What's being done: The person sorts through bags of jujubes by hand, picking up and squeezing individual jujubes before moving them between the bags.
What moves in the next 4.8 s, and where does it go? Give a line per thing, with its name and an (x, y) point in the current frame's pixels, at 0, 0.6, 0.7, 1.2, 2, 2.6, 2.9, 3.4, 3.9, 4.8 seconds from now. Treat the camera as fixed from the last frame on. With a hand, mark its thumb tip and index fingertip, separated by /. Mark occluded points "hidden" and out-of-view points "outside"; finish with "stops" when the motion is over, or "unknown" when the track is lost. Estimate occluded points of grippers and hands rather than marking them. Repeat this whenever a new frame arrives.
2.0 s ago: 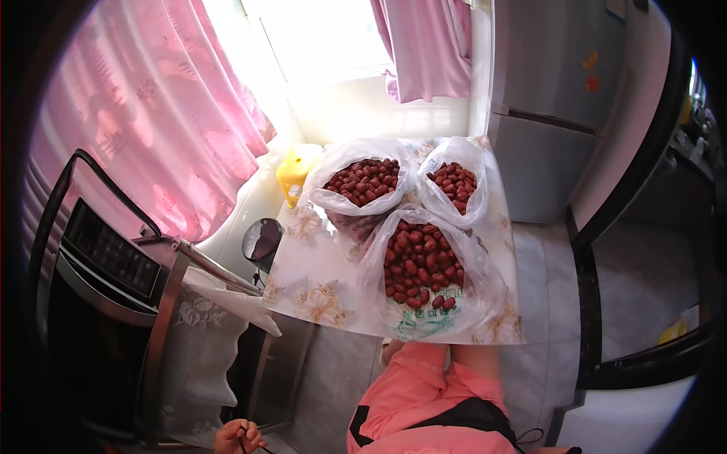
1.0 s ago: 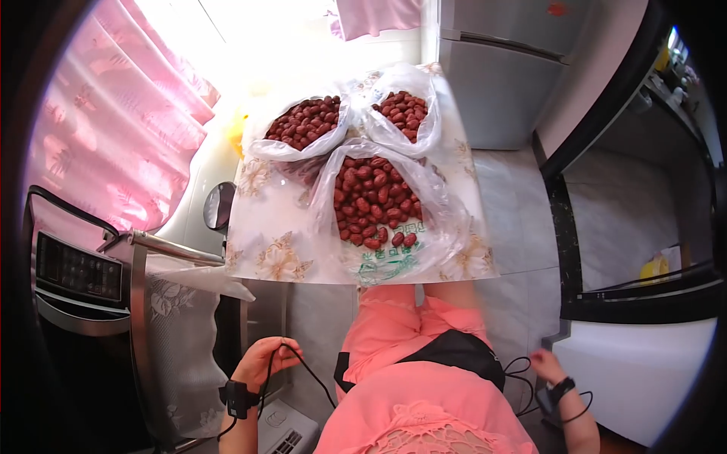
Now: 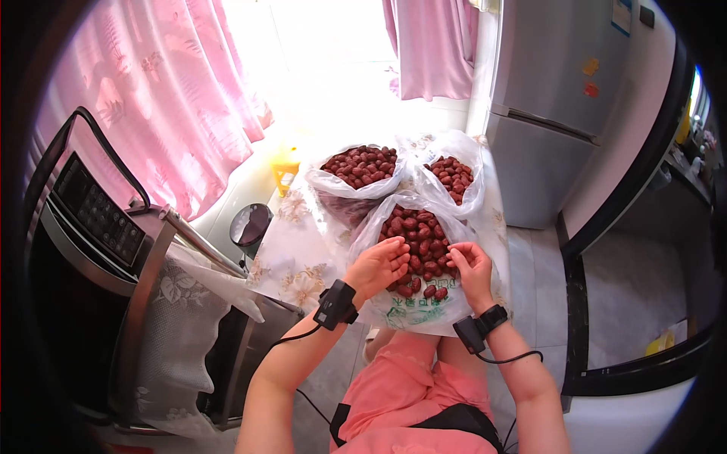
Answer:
dark red jujube: (404, 292) (404, 292) (404, 292) (404, 292) (404, 292) (404, 292) (405, 290) (403, 292) (391, 290) (390, 285)
left hand: (394, 242)/(400, 239) (366, 232)/(373, 226) (358, 232)/(364, 224) (360, 236)/(364, 226) (365, 245)/(370, 235) (403, 295)/(407, 282) (402, 298)/(407, 285) (402, 298)/(408, 286) (389, 277)/(393, 271) (390, 299)/(392, 289)

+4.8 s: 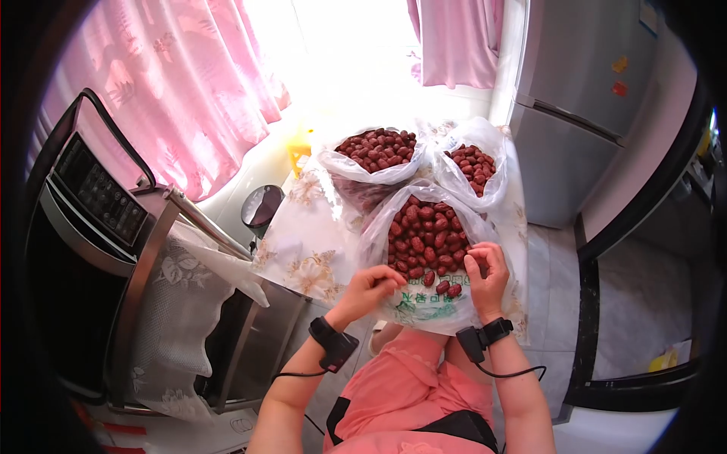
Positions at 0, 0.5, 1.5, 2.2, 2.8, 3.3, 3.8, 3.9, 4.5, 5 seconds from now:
dark red jujube: (401, 278) (423, 268) (436, 274) (435, 271) (438, 275) stops
left hand: (399, 293)/(402, 282) (429, 278)/(434, 262) (431, 277)/(431, 267) (429, 271)/(432, 265) (430, 274)/(432, 267) (434, 283)/(434, 267) stops
right hand: (468, 256)/(473, 256) (456, 267)/(463, 257) (445, 280)/(447, 270) (457, 262)/(456, 255) (449, 274)/(446, 271) (446, 279)/(443, 274) stops

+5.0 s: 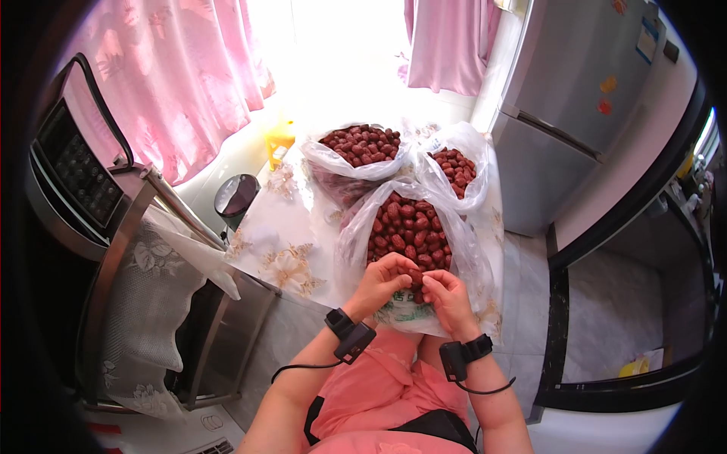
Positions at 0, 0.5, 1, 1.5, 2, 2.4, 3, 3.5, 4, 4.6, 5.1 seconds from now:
dark red jujube: (416, 276) (409, 270) (364, 163) hidden hidden hidden hidden hidden hidden hidden hidden
dark red jujube: hidden hidden hidden hidden hidden (372, 270) (416, 284) (410, 285) (383, 272) (400, 276) (395, 283)
left hand: (411, 279)/(415, 267) (405, 268)/(408, 259) (358, 163)/(359, 160) (390, 264)/(395, 255) (366, 272)/(371, 265) (371, 278)/(372, 269) (407, 285)/(409, 276) (411, 292)/(408, 277) (385, 280)/(387, 268) (397, 277)/(403, 271) (388, 264)/(400, 267)

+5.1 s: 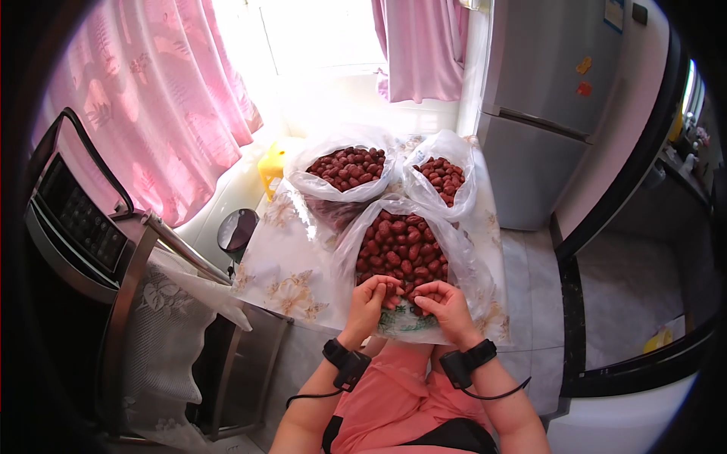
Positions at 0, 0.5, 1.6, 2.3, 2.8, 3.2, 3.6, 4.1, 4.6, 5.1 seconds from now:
dark red jujube: (394, 299) (396, 288) (343, 234) hidden hidden hidden hidden hidden hidden hidden
left hand: (384, 281)/(397, 282) (393, 291)/(396, 281) (355, 233)/(348, 220) (415, 308)/(416, 289) (412, 308)/(409, 292) (406, 308)/(408, 295) (405, 309)/(407, 297) (411, 311)/(409, 295) (405, 308)/(405, 294) (403, 305)/(402, 290)

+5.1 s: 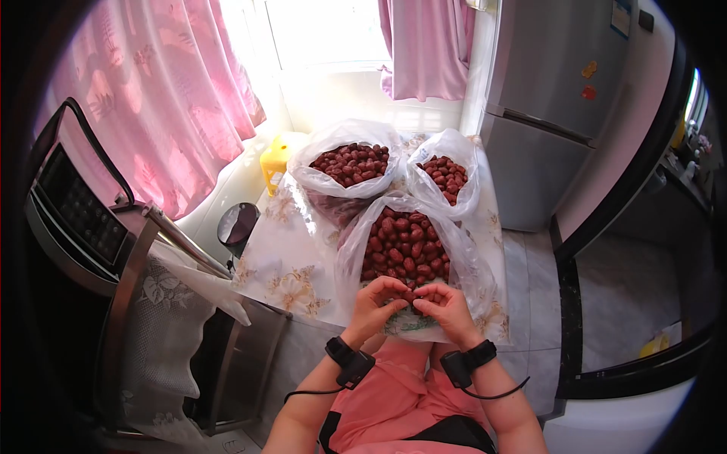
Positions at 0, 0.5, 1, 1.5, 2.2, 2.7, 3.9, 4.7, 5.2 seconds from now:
dark red jujube: (409, 296) (412, 297) (410, 297) (410, 297) (412, 297) (390, 285) (399, 289) (403, 290) (405, 290)
left hand: (405, 303)/(404, 288) (407, 304)/(406, 288) (406, 304)/(403, 284) (406, 305)/(405, 288) (410, 304)/(406, 288) (392, 292)/(393, 276) (394, 289)/(397, 281) (398, 292)/(398, 282) (401, 294)/(399, 284)

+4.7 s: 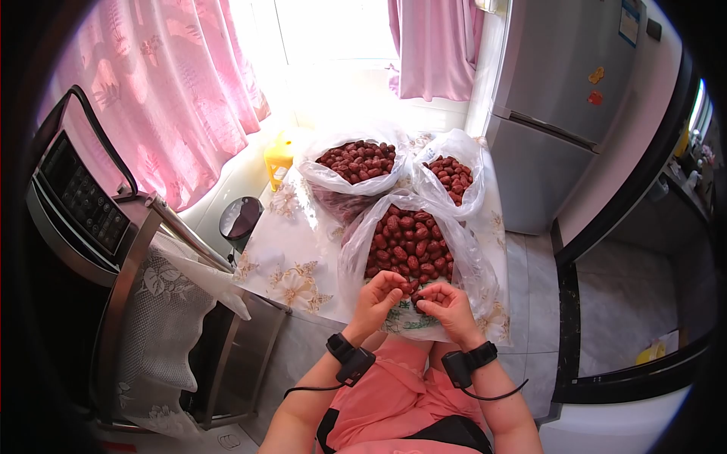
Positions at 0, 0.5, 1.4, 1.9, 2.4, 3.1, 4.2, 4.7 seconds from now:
dark red jujube: (407, 288) (409, 288) (410, 288) (396, 266) (352, 172) hidden hidden hidden
dark red jujube: hidden hidden hidden hidden hidden (389, 280) (417, 295) (420, 295)
left hand: (401, 290)/(402, 280) (405, 292)/(403, 282) (406, 293)/(404, 282) (392, 267)/(393, 260) (354, 169)/(352, 166) (388, 290)/(396, 275) (410, 295)/(412, 285) (413, 300)/(414, 288)

